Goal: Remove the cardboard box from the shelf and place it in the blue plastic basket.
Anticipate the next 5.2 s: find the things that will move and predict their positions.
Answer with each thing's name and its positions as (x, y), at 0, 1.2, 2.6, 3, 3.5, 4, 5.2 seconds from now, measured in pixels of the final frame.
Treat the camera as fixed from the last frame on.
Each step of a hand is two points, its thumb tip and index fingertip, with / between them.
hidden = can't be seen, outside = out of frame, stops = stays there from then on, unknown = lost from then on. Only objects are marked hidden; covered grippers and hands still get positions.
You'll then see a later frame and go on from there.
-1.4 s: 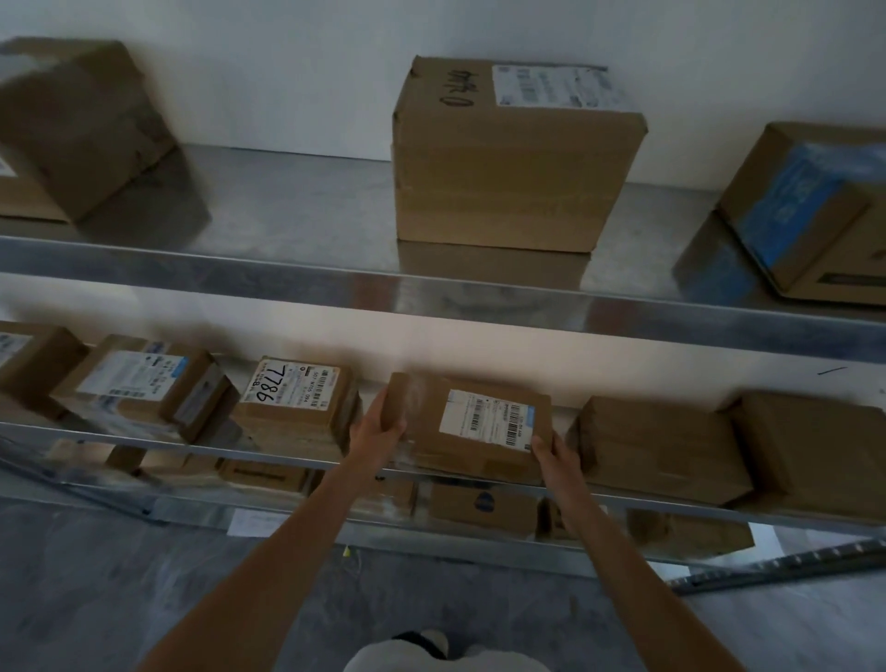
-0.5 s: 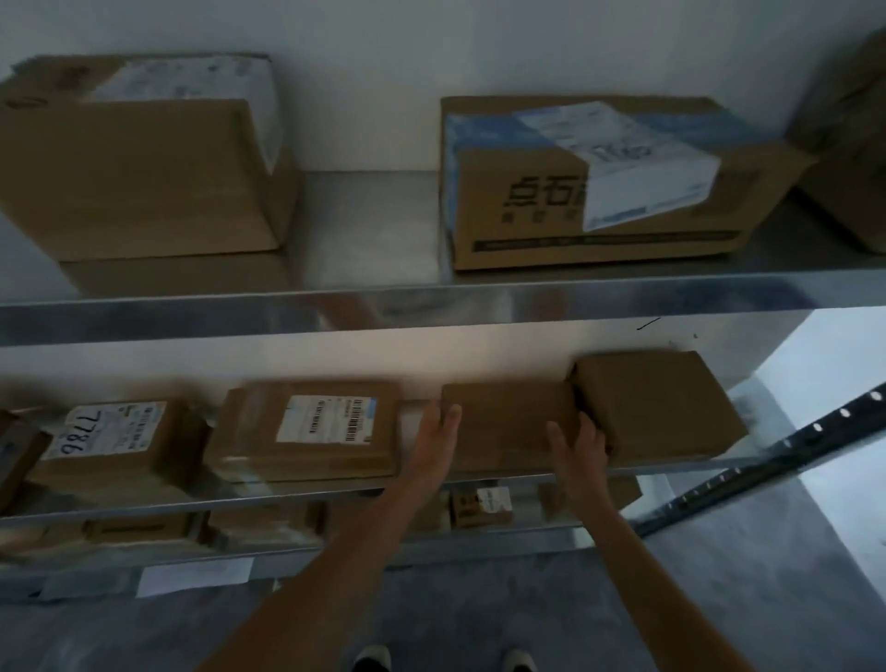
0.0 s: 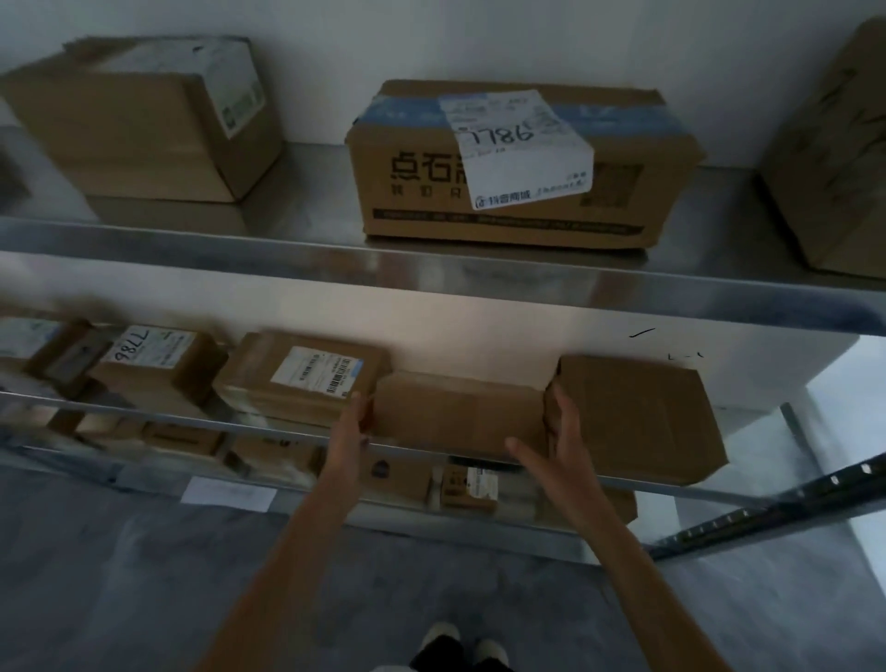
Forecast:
long brown cardboard box with handwritten note: (457, 417) (480, 398) (462, 410) (580, 497) outside outside outside
left hand: (363, 393)/(379, 392) (415, 383)/(426, 395) (424, 424)/(424, 395) (533, 474)/(538, 441) (852, 660)/(807, 610) outside outside
right hand: (505, 438)/(550, 386) (547, 354)/(549, 339) (505, 421)/(509, 401) (633, 482)/(664, 479) outside outside outside

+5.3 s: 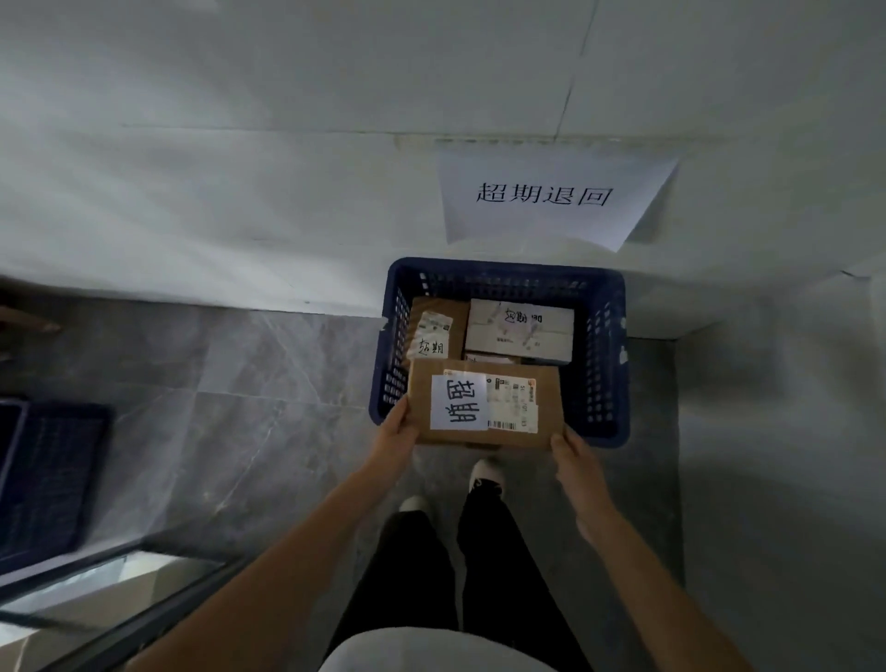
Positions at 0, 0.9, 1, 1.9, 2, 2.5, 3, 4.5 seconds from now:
long brown cardboard box with handwritten note: (485, 403) (459, 306) (458, 306) (439, 355) (439, 355) hidden hidden hidden
left hand: (415, 427)/(420, 397) (414, 324)/(406, 302) (414, 324)/(405, 301) outside outside unknown
right hand: (554, 432)/(548, 415) (498, 330)/(488, 320) (498, 326)/(491, 317) (6, 261)/outside outside unknown

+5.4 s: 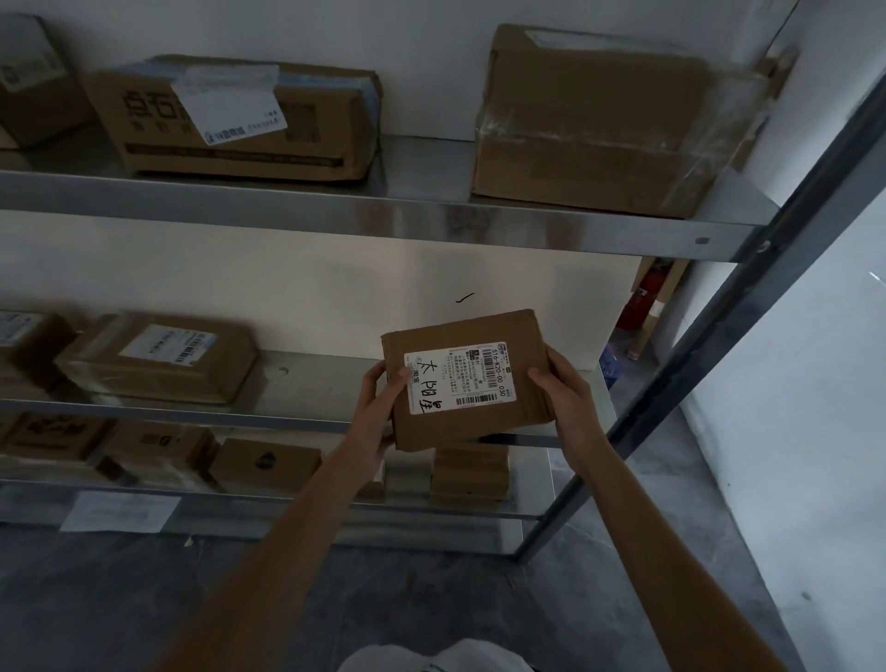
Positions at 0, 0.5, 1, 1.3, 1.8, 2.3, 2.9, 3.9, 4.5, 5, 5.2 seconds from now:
wide brown cardboard box with shipping labels: (468, 380) (483, 388) (485, 384) (481, 381) (492, 370) (492, 370) hidden hidden hidden hidden hidden
left hand: (409, 373)/(395, 361) (436, 382)/(433, 360) (443, 371)/(434, 354) (445, 372)/(431, 358) (360, 368)/(329, 342) (68, 459)/(28, 425) outside outside outside outside outside
right hand: (533, 369)/(532, 342) (531, 399)/(539, 380) (535, 385)/(543, 373) (533, 381)/(543, 369) (410, 342)/(412, 302) (141, 407)/(131, 361) outside outside outside outside outside

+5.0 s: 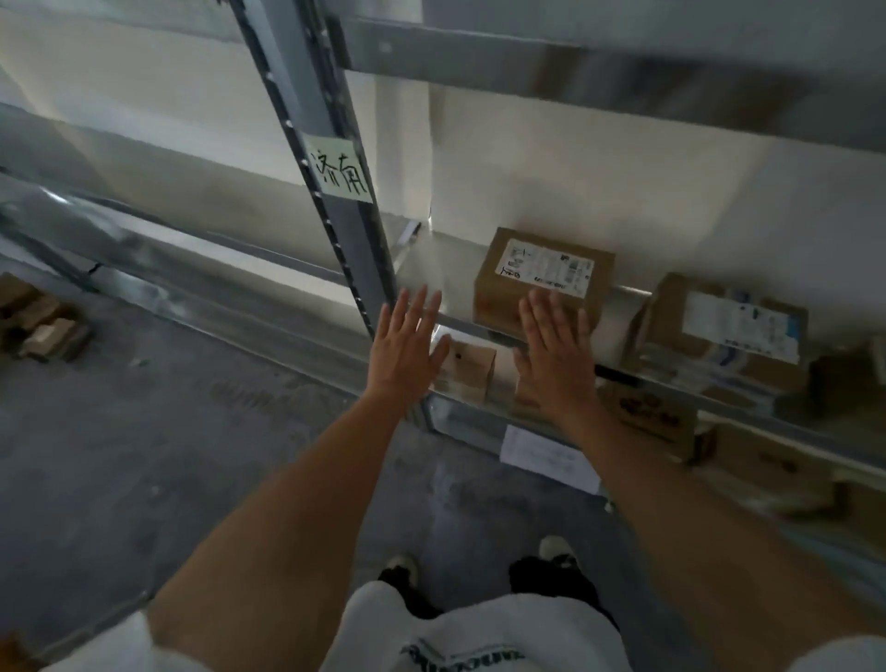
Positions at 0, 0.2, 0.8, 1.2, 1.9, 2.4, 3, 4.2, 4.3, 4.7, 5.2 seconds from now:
small brown cardboard box with handwritten note: (467, 370) (467, 370) (467, 370) (467, 370) (466, 388) (467, 392) (466, 403) (871, 530) outside outside hidden
left hand: (446, 331)/(432, 290) (415, 338)/(406, 297) (432, 392)/(423, 364) (431, 390)/(421, 367) (429, 382)/(441, 374) (436, 383)/(442, 368) (432, 394)/(437, 381) (857, 453)/(866, 506) outside outside unknown
right hand: (515, 349)/(527, 306) (479, 359)/(494, 319) (469, 400)/(488, 373) (480, 397)/(497, 384) (497, 382)/(490, 385) (487, 397)/(483, 388) (488, 410)/(490, 402) outside outside unknown

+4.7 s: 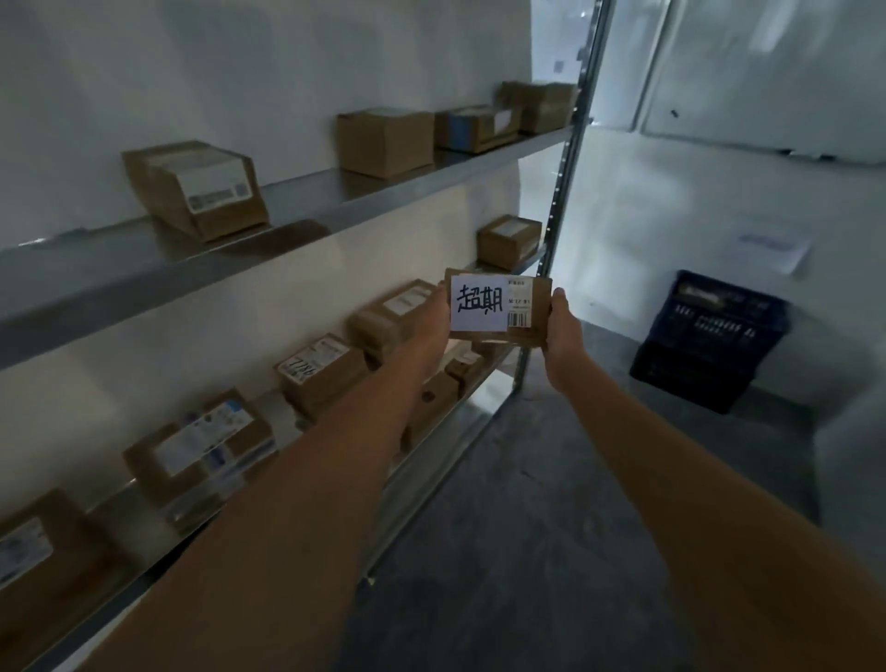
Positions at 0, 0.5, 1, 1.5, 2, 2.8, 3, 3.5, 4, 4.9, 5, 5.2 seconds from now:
small brown cardboard box with handwritten note: (498, 306) (582, 244) (687, 225) (726, 207) (772, 187) (803, 216) (795, 233) (782, 274) (753, 310) (742, 328) (741, 330) (747, 305)
left hand: (447, 288)/(473, 305) (543, 229)/(562, 240) (656, 202)/(666, 221) (704, 188)/(707, 208) (745, 177)/(753, 191) (779, 209)/(777, 223) (771, 224)/(769, 238) (757, 272)/(761, 283) (730, 313)/(734, 319) (722, 333)/(719, 326) (723, 329)/(719, 323) (727, 311)/(722, 308)
right hand: (554, 292)/(521, 307) (635, 239)/(606, 249) (733, 221)/(705, 235) (762, 205)/(737, 217) (826, 184)/(795, 194) (835, 218)/(809, 226) (822, 240)/(797, 248) (796, 279)/(791, 293) (764, 306)/(760, 329) (750, 335)/(753, 349) (754, 333)/(757, 345) (755, 305)/(758, 317)

